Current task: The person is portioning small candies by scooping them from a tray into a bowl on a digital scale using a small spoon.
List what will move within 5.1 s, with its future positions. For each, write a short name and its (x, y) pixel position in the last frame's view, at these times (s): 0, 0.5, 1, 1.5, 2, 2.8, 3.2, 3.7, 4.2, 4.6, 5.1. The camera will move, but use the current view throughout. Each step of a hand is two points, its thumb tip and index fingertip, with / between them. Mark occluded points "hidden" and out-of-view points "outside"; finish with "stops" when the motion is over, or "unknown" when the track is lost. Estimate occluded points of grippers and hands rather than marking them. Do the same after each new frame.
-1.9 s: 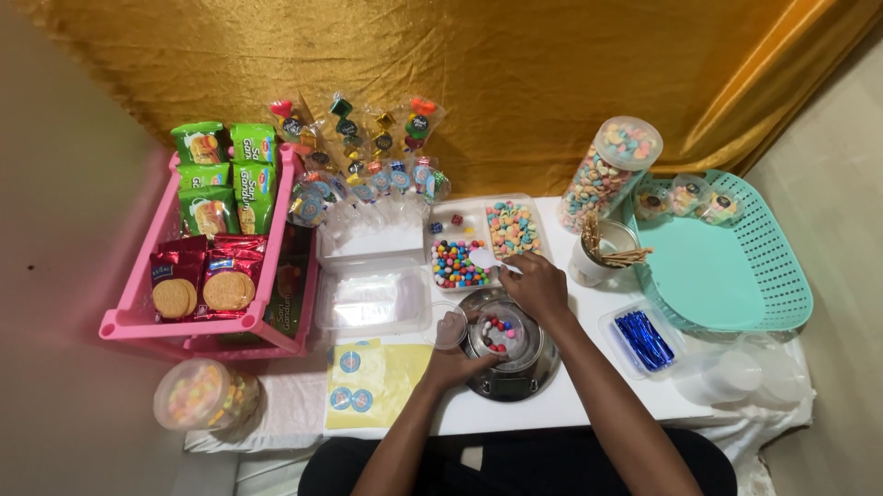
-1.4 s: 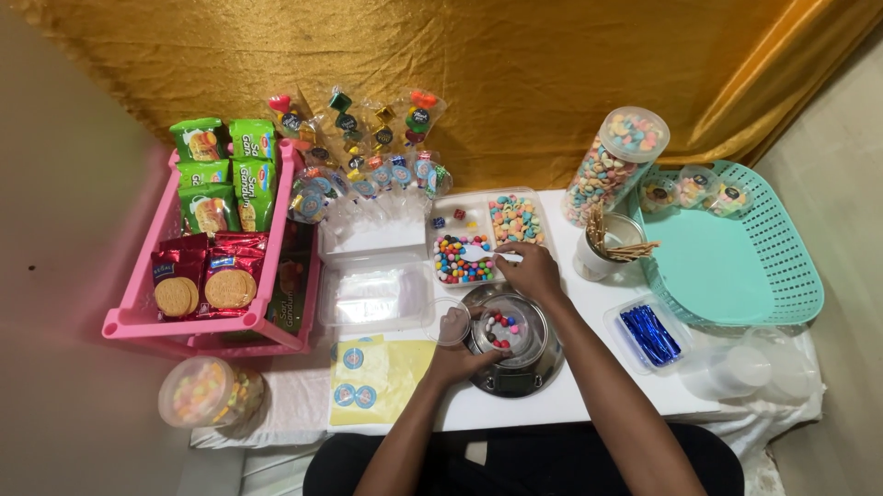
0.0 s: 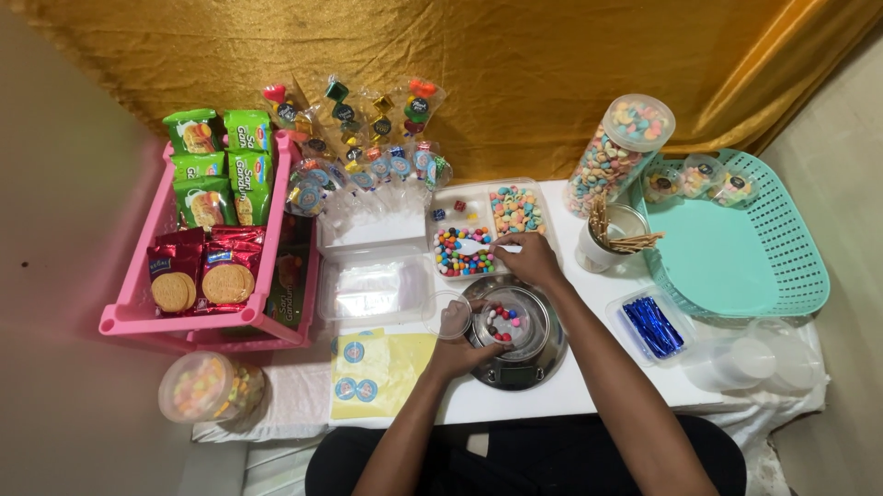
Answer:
small white plastic spoon: (487, 248) (494, 248) (530, 287) (536, 309) (534, 312) (531, 316) (526, 317) (527, 320) (526, 320) (522, 284) (514, 268)
right hand: (494, 252)/(494, 247) (506, 252)/(501, 243) (538, 295)/(539, 282) (551, 315)/(558, 311) (547, 316)/(552, 311) (546, 319)/(552, 311) (540, 320)/(543, 315) (540, 322)/(541, 317) (542, 323)/(543, 316) (535, 293)/(536, 285) (499, 260)/(501, 257)

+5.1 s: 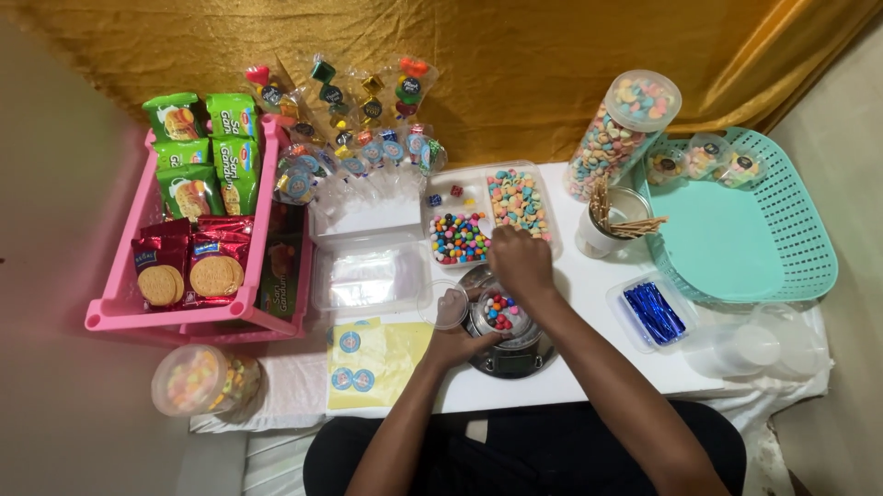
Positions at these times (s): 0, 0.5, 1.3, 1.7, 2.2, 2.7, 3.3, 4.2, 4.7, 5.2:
small white plastic spoon: (513, 252) (505, 237) (515, 250) (535, 289) (529, 296) (529, 307) (526, 311) (529, 305) (532, 300) (525, 283)
right hand: (497, 245)/(499, 242) (505, 240)/(507, 235) (523, 258)/(523, 248) (548, 291)/(546, 285) (549, 298)/(548, 291) (540, 306)/(549, 304) (539, 310)/(544, 304) (540, 305)/(547, 300) (542, 304)/(549, 297) (538, 276)/(536, 270)

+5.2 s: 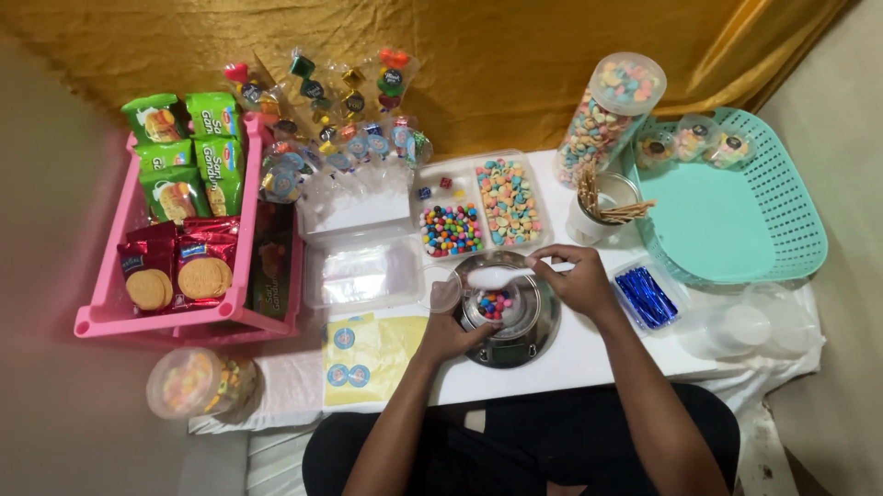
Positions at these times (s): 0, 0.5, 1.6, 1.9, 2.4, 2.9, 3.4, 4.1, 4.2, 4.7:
small white plastic spoon: (517, 273) (493, 227) (480, 217) (481, 218) (483, 219) (511, 240) (532, 285) stops
right hand: (531, 265)/(528, 259) (504, 237)/(503, 230) (489, 223)/(492, 220) (492, 222)/(494, 219) (496, 224)/(495, 221) (525, 248)/(524, 240) (549, 291)/(547, 281) (539, 290)/(548, 284) stops

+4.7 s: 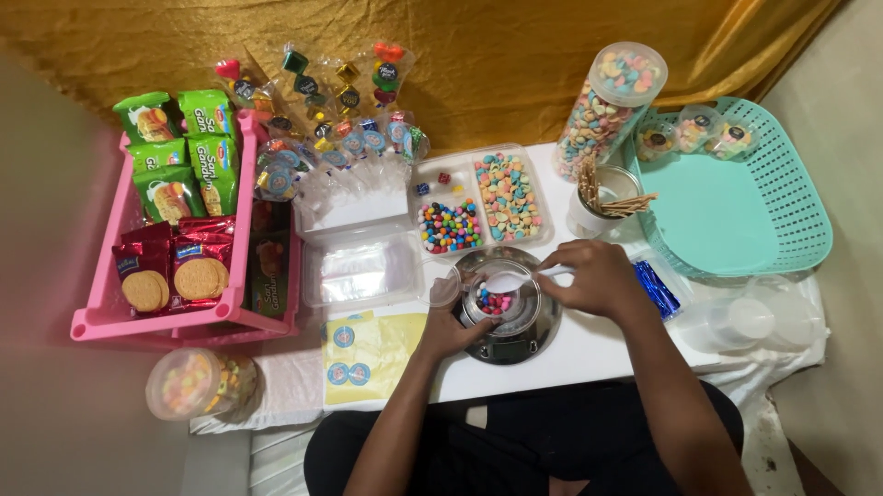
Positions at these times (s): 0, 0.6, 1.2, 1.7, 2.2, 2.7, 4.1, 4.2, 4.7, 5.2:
small white plastic spoon: (526, 277) (493, 251) (491, 260) (489, 262) (497, 251) (485, 231) (515, 252) (522, 263) (522, 283) (518, 293)
right hand: (539, 281)/(548, 273) (510, 260)/(509, 261) (502, 268)/(504, 269) (503, 270)/(505, 271) (515, 262)/(512, 262) (499, 229)/(500, 229) (539, 253)/(534, 249) (543, 264)/(539, 261) (540, 282)/(545, 281) (537, 293)/(540, 291)

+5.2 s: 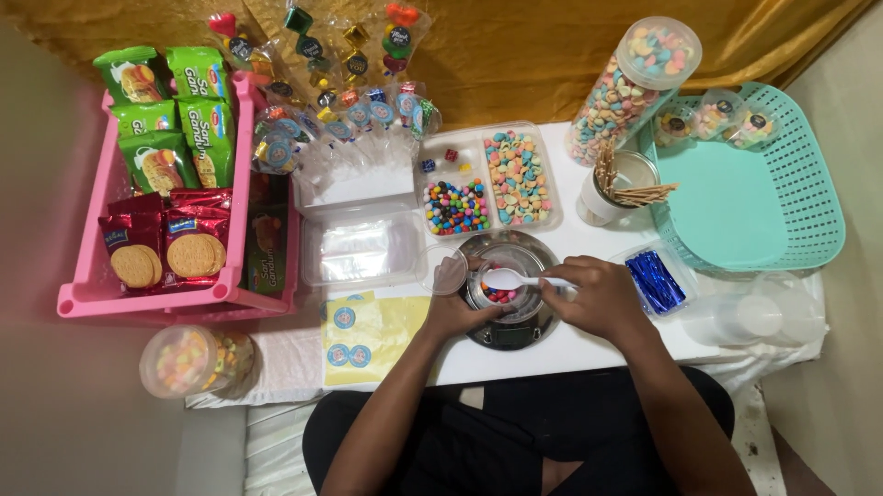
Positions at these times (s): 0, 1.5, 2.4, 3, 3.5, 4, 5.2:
small white plastic spoon: (524, 281) (493, 199) (488, 199) (487, 200) (487, 203) (484, 200) (530, 275)
right hand: (545, 282)/(548, 280) (508, 199)/(515, 199) (502, 202)/(502, 202) (502, 203)/(502, 203) (502, 205)/(503, 205) (500, 202)/(499, 202) (545, 280)/(553, 274)

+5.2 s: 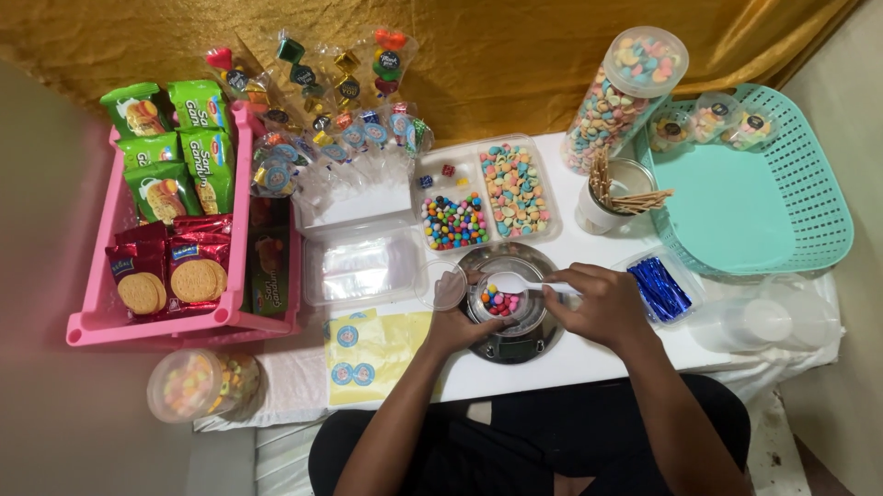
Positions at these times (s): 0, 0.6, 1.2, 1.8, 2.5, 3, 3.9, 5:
small white plastic spoon: (528, 285) (538, 295) (531, 299) (504, 234) (484, 215) (489, 212) (539, 287) (538, 304)
right hand: (544, 291)/(552, 284) (558, 299)/(562, 295) (551, 301)/(555, 295) (519, 244)/(518, 233) (494, 224)/(498, 218) (501, 221)/(501, 217) (557, 298)/(559, 288) (552, 309)/(560, 301)

